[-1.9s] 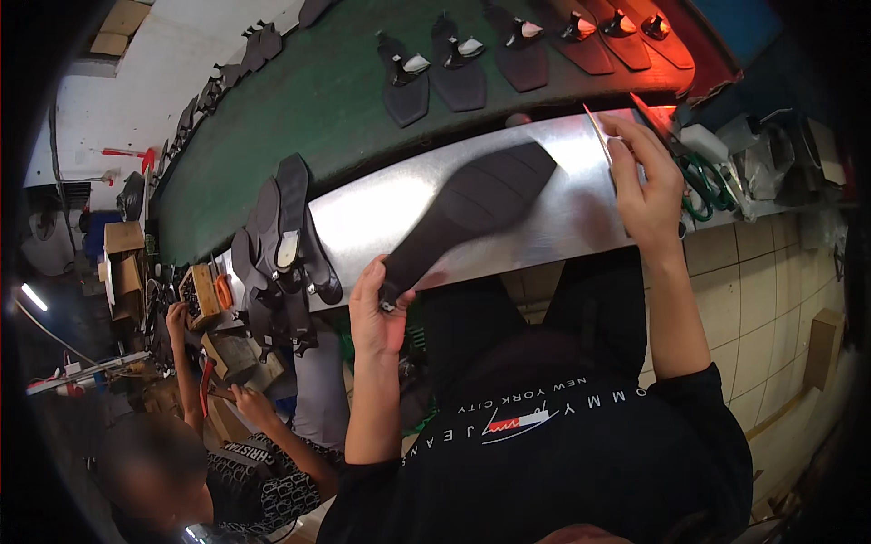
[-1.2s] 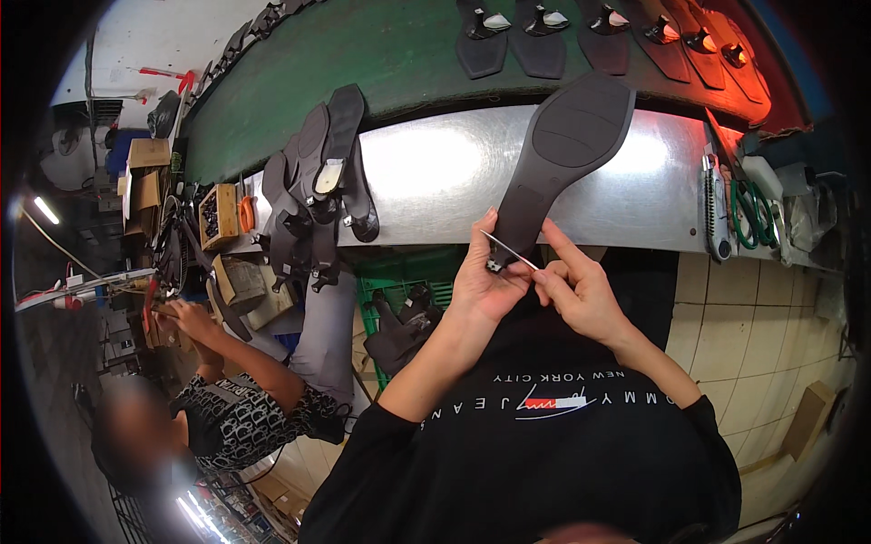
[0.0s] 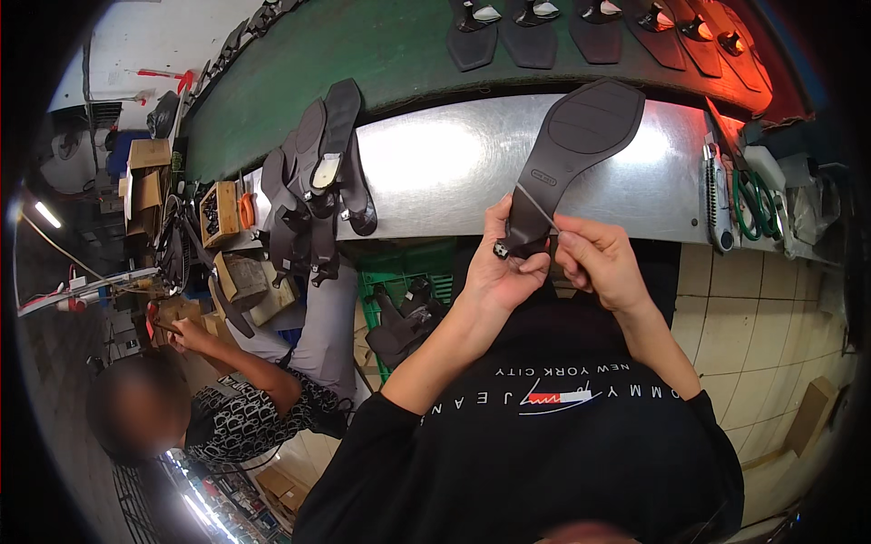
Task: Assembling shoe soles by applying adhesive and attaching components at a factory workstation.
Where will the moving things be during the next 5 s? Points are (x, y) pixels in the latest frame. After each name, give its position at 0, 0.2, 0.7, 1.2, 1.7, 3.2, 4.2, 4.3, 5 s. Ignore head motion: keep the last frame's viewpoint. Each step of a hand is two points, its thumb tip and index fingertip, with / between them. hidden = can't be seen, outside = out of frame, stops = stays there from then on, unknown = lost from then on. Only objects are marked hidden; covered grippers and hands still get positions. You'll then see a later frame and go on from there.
black heeled shoe sole: (569, 160) (579, 165) (600, 211) (592, 220) (421, 149) (564, 169) hidden hidden hidden
wooden-handled awl: (555, 226) (566, 235) (574, 249) (531, 269) (537, 256) (573, 218) (665, 121) (656, 118) (662, 127)
left hand: (504, 192)/(522, 205) (488, 186)/(519, 203) (445, 189)/(513, 219) (423, 190)/(505, 219) (457, 186)/(504, 215) (525, 217)/(543, 224) (312, 110)/(295, 99) (360, 65)/(342, 56) (434, 38)/(426, 32)
right hand: (565, 239)/(547, 214) (571, 246)/(550, 219) (576, 246)/(549, 235) (539, 279)/(538, 273) (543, 260)/(547, 261) (546, 250)/(544, 194) (666, 152)/(659, 129) (648, 140)/(648, 111) (644, 136)/(649, 109)

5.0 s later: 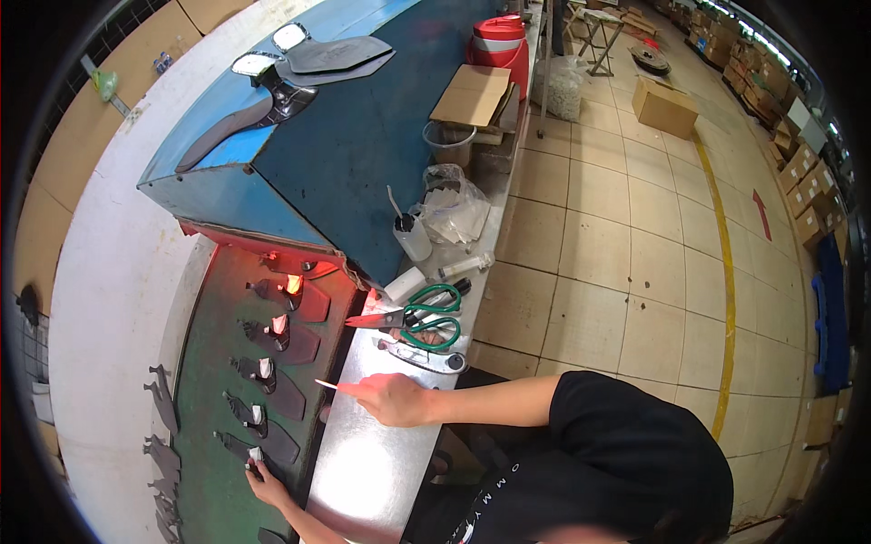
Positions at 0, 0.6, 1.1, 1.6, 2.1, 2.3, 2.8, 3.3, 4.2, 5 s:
wooden-handled awl: (357, 392) (391, 379) stops
black heeled shoe sole: (265, 445) (298, 490) (373, 482) (400, 494) (415, 502) (416, 502) (415, 501) (418, 498) (439, 477) (431, 472)
left hand: (256, 461)/(249, 460) (286, 507)/(277, 497) (365, 509)/(353, 495) (386, 535)/(366, 522) (395, 540)/(373, 532) (395, 541)/(373, 533) (395, 539)/(372, 530) (400, 538)/(374, 528) (414, 541)/(395, 530) (409, 526)/(381, 512)
right hand: (366, 397)/(345, 384) (355, 435)/(353, 426) (342, 458)/(340, 454) (429, 509)/(405, 493) (433, 513)/(394, 510) (432, 514)/(394, 510) (433, 512)/(395, 508) (431, 512)/(392, 510) (432, 517)/(393, 519) (430, 507)/(414, 513)

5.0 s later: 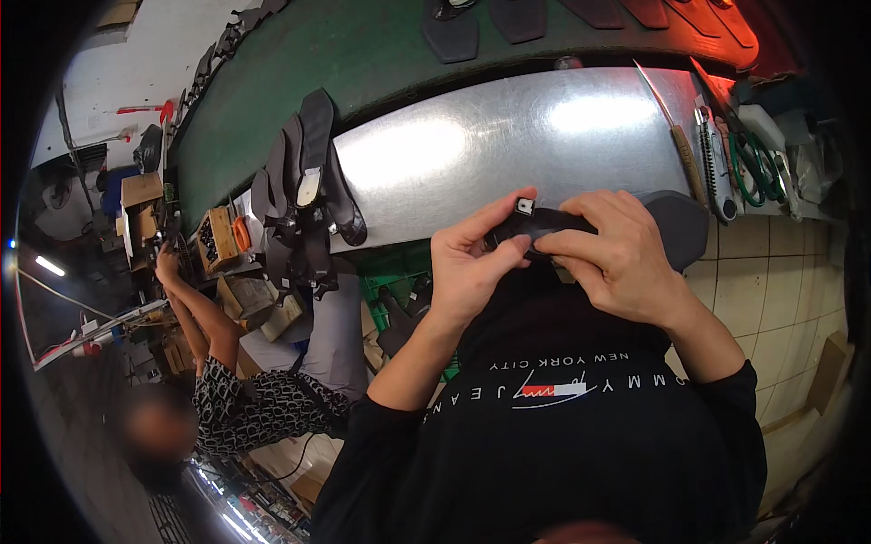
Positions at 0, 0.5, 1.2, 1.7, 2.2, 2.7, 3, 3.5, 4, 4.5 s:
wooden-handled awl: (678, 132) (678, 132) (678, 132) (678, 132) (678, 132) (661, 138) (639, 167) (547, 236) (525, 259) (534, 252)
black heeled shoe sole: (606, 231) (578, 234) (584, 242) (582, 253) (550, 272) (503, 147) (513, 153) (551, 150) (548, 148) (558, 154)
left hand: (520, 242)/(522, 195) (517, 232)/(517, 193) (510, 219)/(532, 207) (532, 247)/(541, 239) (510, 267)/(518, 256) (446, 205)/(456, 196) (454, 196)/(468, 199) (481, 200)/(497, 207) (434, 199)/(493, 207) (409, 204)/(479, 222)
right hand: (574, 257)/(560, 242) (554, 271)/(558, 248) (563, 256)/(574, 245) (564, 258)/(580, 255) (558, 268)/(556, 257) (649, 128)/(649, 111) (627, 176)/(619, 158) (548, 241)/(532, 204) (527, 265)/(525, 207) (540, 253)/(535, 256)

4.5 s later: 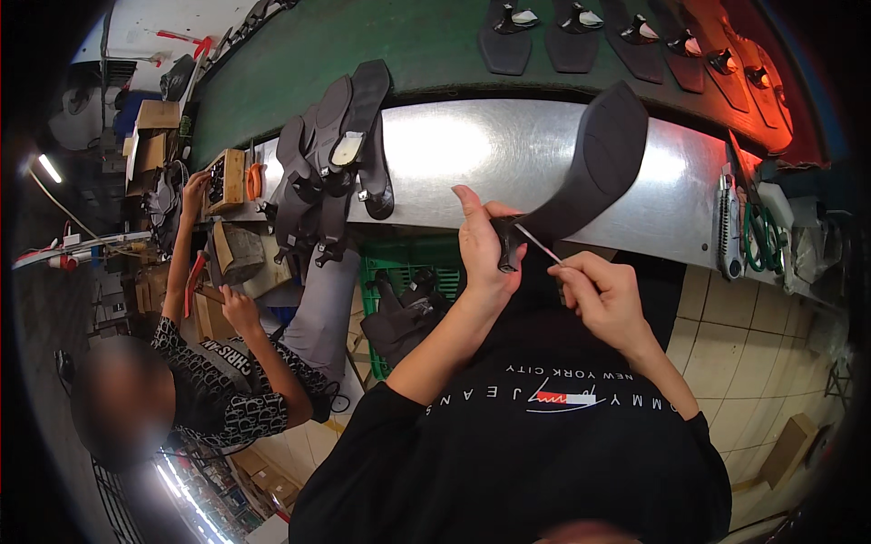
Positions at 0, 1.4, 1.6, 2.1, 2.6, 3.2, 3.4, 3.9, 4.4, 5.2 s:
wooden-handled awl: (561, 264) (607, 207) (601, 202) (648, 208) (667, 195) (665, 201) (664, 199) stops
black heeled shoe sole: (585, 184) (559, 167) (576, 175) (311, 139) (320, 153) stops
bunch of black shoe soles: (401, 307) (401, 307) (401, 307) (401, 307) (401, 307) (401, 307) (399, 332) (399, 327) (399, 324) (367, 350)
left hand: (454, 189)/(514, 224) (519, 190)/(544, 201) (530, 200)/(547, 206) (274, 187)/(295, 170) (376, 300)/(369, 288) (428, 351)/(391, 320) (431, 344)/(400, 314) (430, 342)/(403, 302) (425, 339)/(401, 299) (389, 357)/(385, 355)
right hand: (566, 266)/(559, 268) (573, 218)/(577, 213) (573, 220)/(578, 230) (637, 187)/(625, 167) (657, 176)/(650, 158) (650, 176)/(645, 157) (650, 174)/(643, 156) stops

